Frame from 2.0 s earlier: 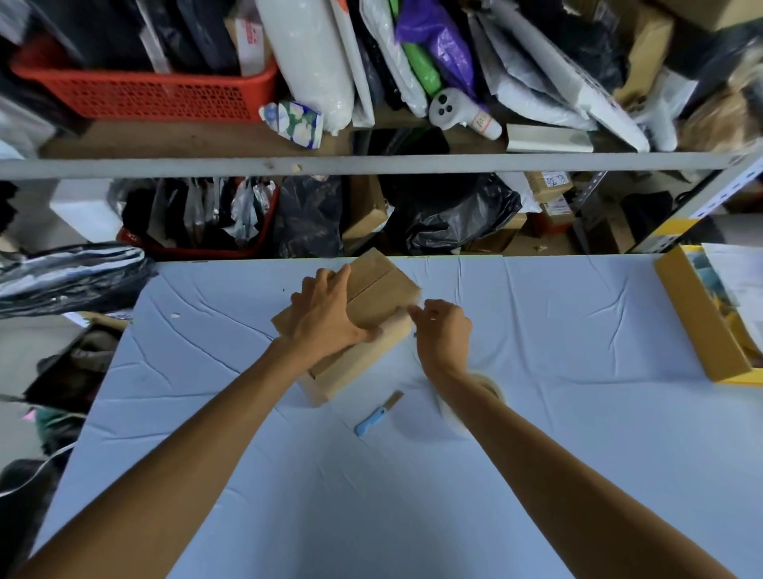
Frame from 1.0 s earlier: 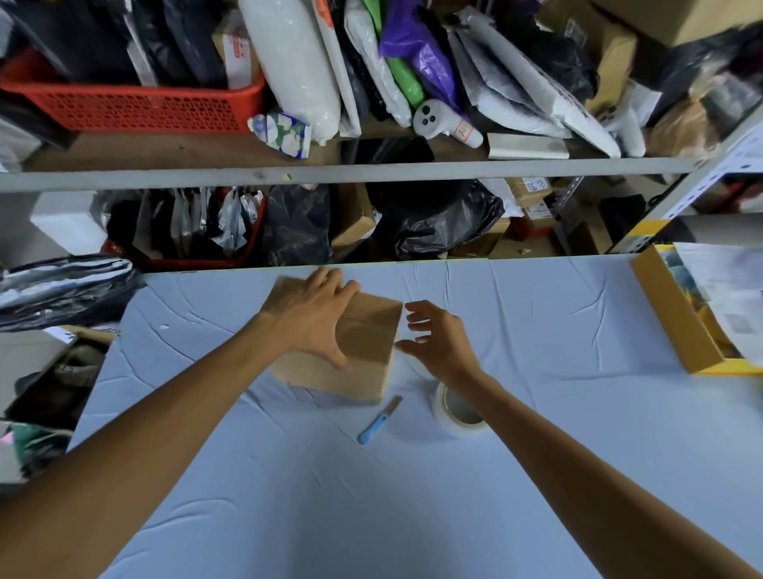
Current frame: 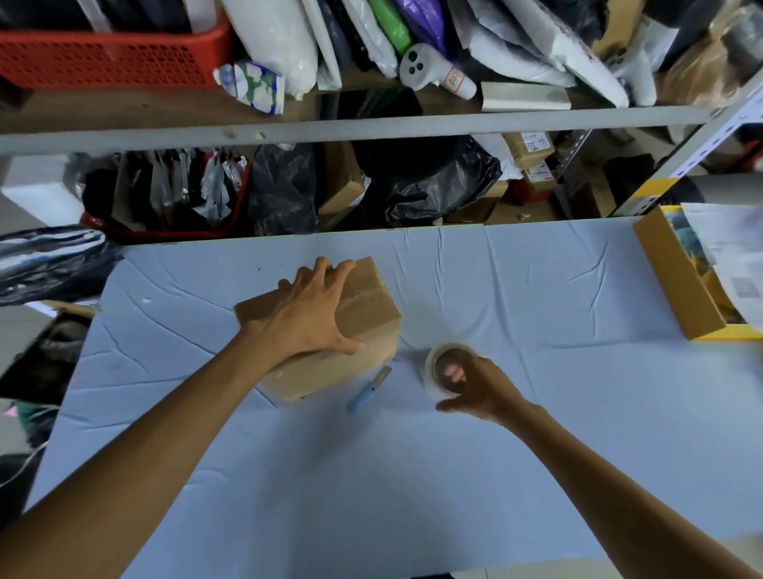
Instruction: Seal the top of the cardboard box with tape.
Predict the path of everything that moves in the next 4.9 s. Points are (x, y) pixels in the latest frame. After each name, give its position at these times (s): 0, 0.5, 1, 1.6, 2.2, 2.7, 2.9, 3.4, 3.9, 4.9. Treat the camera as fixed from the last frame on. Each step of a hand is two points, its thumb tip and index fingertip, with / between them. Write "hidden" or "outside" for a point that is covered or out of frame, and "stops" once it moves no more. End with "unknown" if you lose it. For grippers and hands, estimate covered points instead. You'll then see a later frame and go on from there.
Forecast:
roll of clear packing tape: (452, 371) (465, 318) (455, 240) (445, 254) (437, 317) (435, 308) (438, 307) (448, 324) (453, 337) (420, 342)
left hand: (363, 348)/(357, 267) (385, 316)/(367, 250) (408, 226)/(428, 203) (427, 231)/(421, 224) (392, 224)/(380, 228) (376, 214)/(370, 219) (379, 215)/(372, 219) (380, 229)/(375, 231) (386, 225)/(378, 226) (379, 256)/(376, 251)
right hand: (438, 408)/(445, 372) (471, 352)/(464, 340) (469, 280)/(450, 236) (450, 273)/(447, 237) (417, 280)/(438, 299) (423, 270)/(447, 296) (418, 293)/(430, 265) (422, 315)/(434, 270) (442, 309)/(443, 321) (404, 326)/(429, 307)

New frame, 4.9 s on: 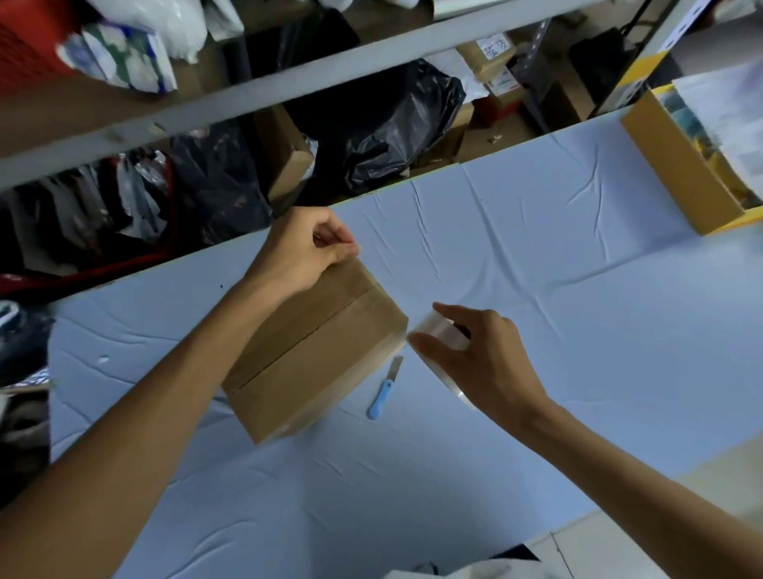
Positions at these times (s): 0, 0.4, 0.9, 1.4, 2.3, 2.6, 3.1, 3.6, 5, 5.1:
small brown cardboard box: (316, 349) (316, 349) (316, 349) (321, 349) (327, 363) (321, 378) (302, 369) (314, 379) (299, 342) (295, 341)
roll of clear packing tape: (444, 357) (440, 348) (438, 350) (444, 349) (443, 347) (442, 347) (423, 311) (438, 320) (468, 342) (463, 345)
left hand: (358, 247)/(353, 243) (355, 238)/(346, 232) (354, 241)/(347, 236) (359, 246)/(343, 220) (363, 254)/(354, 235) (410, 323)/(397, 291) (362, 337)/(362, 282) (374, 343)/(364, 289) (354, 312)/(368, 267) (350, 313)/(363, 268)
right hand: (413, 330)/(434, 294) (407, 315)/(429, 285) (402, 316)/(426, 285) (406, 319)/(434, 287) (405, 327)/(433, 290) (405, 332)/(433, 297) (401, 304)/(400, 264) (409, 323)/(398, 281) (428, 318)/(426, 296) (438, 328)/(426, 299)

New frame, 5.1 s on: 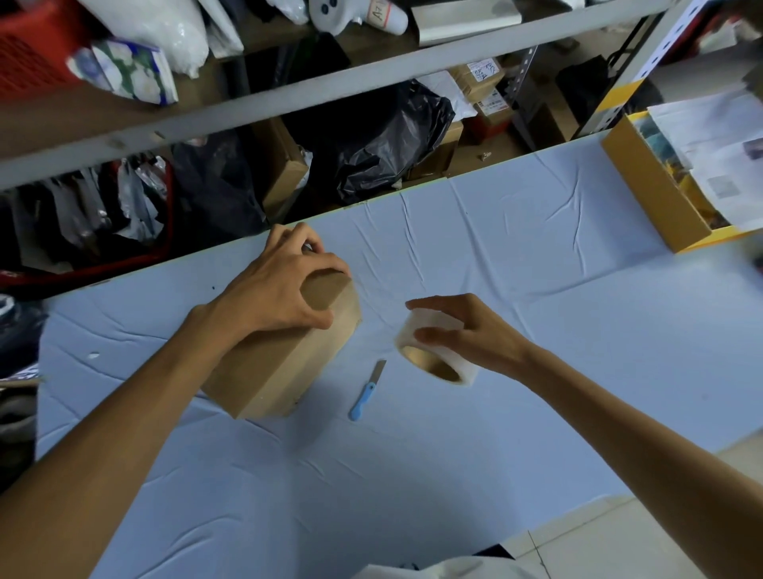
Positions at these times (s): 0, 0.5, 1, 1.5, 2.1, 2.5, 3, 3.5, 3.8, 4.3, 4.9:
small brown cardboard box: (280, 340) (269, 325) (263, 323) (260, 321) (260, 321) (253, 324) (255, 327) stops
roll of clear packing tape: (438, 346) (461, 354) (460, 355) (457, 359) (450, 355) (448, 354) (449, 354) (452, 363) (452, 363) (452, 375) (456, 373)
small blue-handled knife: (367, 390) (367, 390) (367, 390) (370, 382) (343, 332) (338, 295) (335, 308) (350, 307) (345, 309) (345, 305) (352, 312)
left hand: (332, 313)/(347, 271) (331, 316)/(356, 278) (365, 333)/(381, 286) (377, 377)/(364, 375) (343, 332)/(342, 337) (334, 284)/(326, 300) (352, 299)/(336, 312) (364, 302)/(348, 312) (360, 297)/(348, 317) (360, 295)/(344, 313) (368, 304)/(354, 316)
right hand: (414, 329)/(405, 303) (421, 343)/(424, 326) (427, 330)/(424, 324) (425, 333)/(421, 326) (419, 330)/(413, 324) (416, 329)/(409, 323) (418, 329)/(409, 322) (423, 333)/(413, 327) (422, 337)/(414, 329) (413, 345)/(415, 339) (417, 340)/(419, 334)

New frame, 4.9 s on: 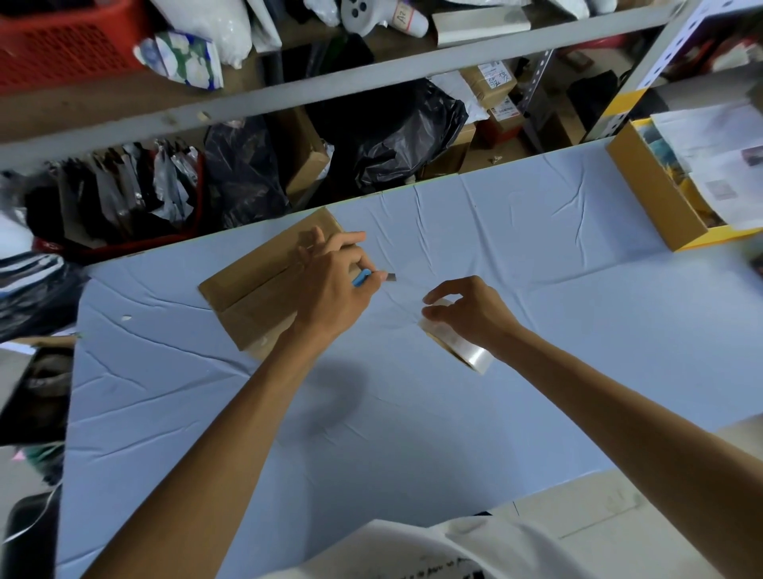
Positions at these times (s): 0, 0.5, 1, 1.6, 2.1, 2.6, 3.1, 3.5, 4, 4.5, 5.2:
roll of clear packing tape: (458, 338) (455, 339) (450, 339) (448, 344) (446, 346) (438, 351) (465, 357) (462, 345) (432, 328) (433, 340) (431, 342)
small blue-handled knife: (366, 276) (332, 259) (334, 269) (355, 272) (363, 284) (362, 287) (356, 288) (355, 290) (366, 343) (366, 375) (354, 384)
left hand: (381, 270)/(368, 279) (357, 243)/(347, 260) (364, 258)/(348, 269) (374, 267)/(357, 282) (379, 281)/(364, 286) (376, 285)/(365, 291) (372, 286)/(360, 291) (374, 287)/(361, 294) (385, 337)/(370, 348) (372, 368)/(359, 365) (355, 249)/(354, 221)
right hand: (424, 306)/(425, 302) (422, 309)/(422, 303) (416, 310)/(415, 304) (414, 313)/(414, 308) (413, 314)/(413, 309) (404, 318)/(399, 314) (433, 343)/(434, 347) (431, 351)/(417, 302) (423, 359)/(424, 293) (419, 376)/(421, 301) (386, 276)/(394, 258)

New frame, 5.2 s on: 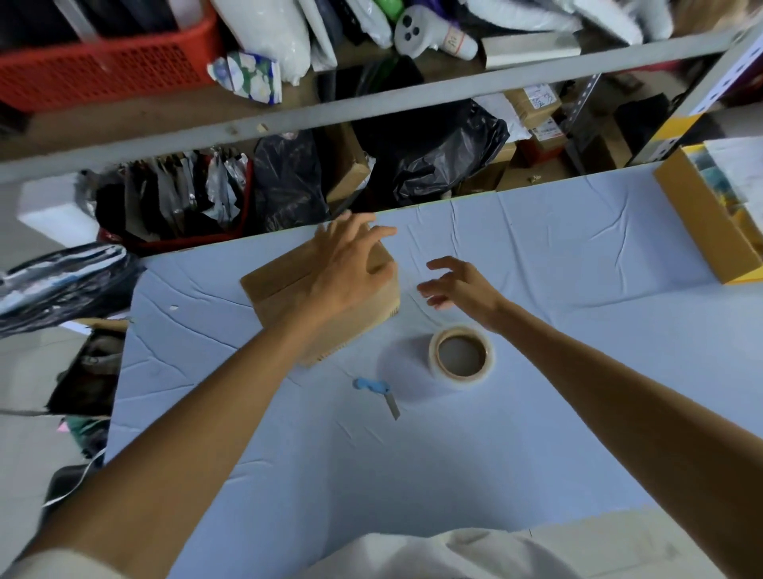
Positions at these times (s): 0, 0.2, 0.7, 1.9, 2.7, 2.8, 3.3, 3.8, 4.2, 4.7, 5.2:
small brown cardboard box: (321, 293) (321, 292) (316, 296) (317, 298) (318, 298) (315, 296) (313, 295) (312, 294) (314, 301) (335, 269) (343, 270)
left hand: (392, 259)/(393, 232) (392, 256)/(396, 243) (390, 270)/(388, 255) (394, 281)/(388, 265) (391, 288)/(387, 271) (387, 290)/(384, 272) (386, 297)/(381, 274) (391, 295)/(366, 218) (273, 310)/(240, 317) (304, 303)/(260, 279) (308, 299)/(264, 274)
right hand: (419, 287)/(428, 270) (405, 273)/(406, 265) (398, 274)/(399, 253) (404, 303)/(400, 295) (409, 284)/(404, 289) (406, 285)/(400, 287) (400, 292)/(392, 298) (371, 274)/(397, 309) (369, 276)/(386, 295) (404, 279)/(410, 260) (404, 262)/(415, 231)

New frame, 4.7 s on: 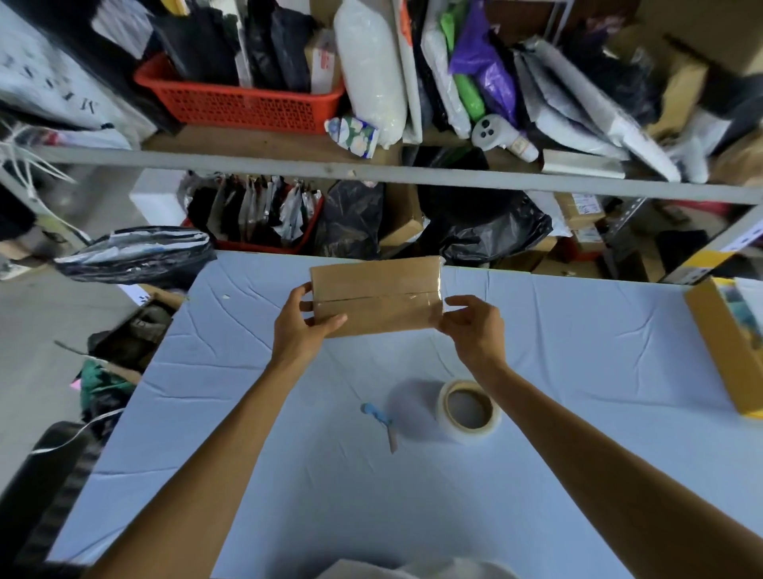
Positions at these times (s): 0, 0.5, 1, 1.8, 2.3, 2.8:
small brown cardboard box: (377, 296) (384, 299) (390, 302) (396, 286) (396, 297) (402, 319)
left hand: (346, 315)/(315, 286) (351, 311)/(321, 281) (342, 286)/(323, 296) (347, 295)/(330, 273) (362, 334)/(338, 313) (357, 364)/(339, 332)
right hand: (436, 317)/(444, 303) (440, 302)/(455, 280) (449, 281)/(454, 300) (446, 296)/(464, 281) (428, 317)/(456, 304) (427, 343)/(457, 329)

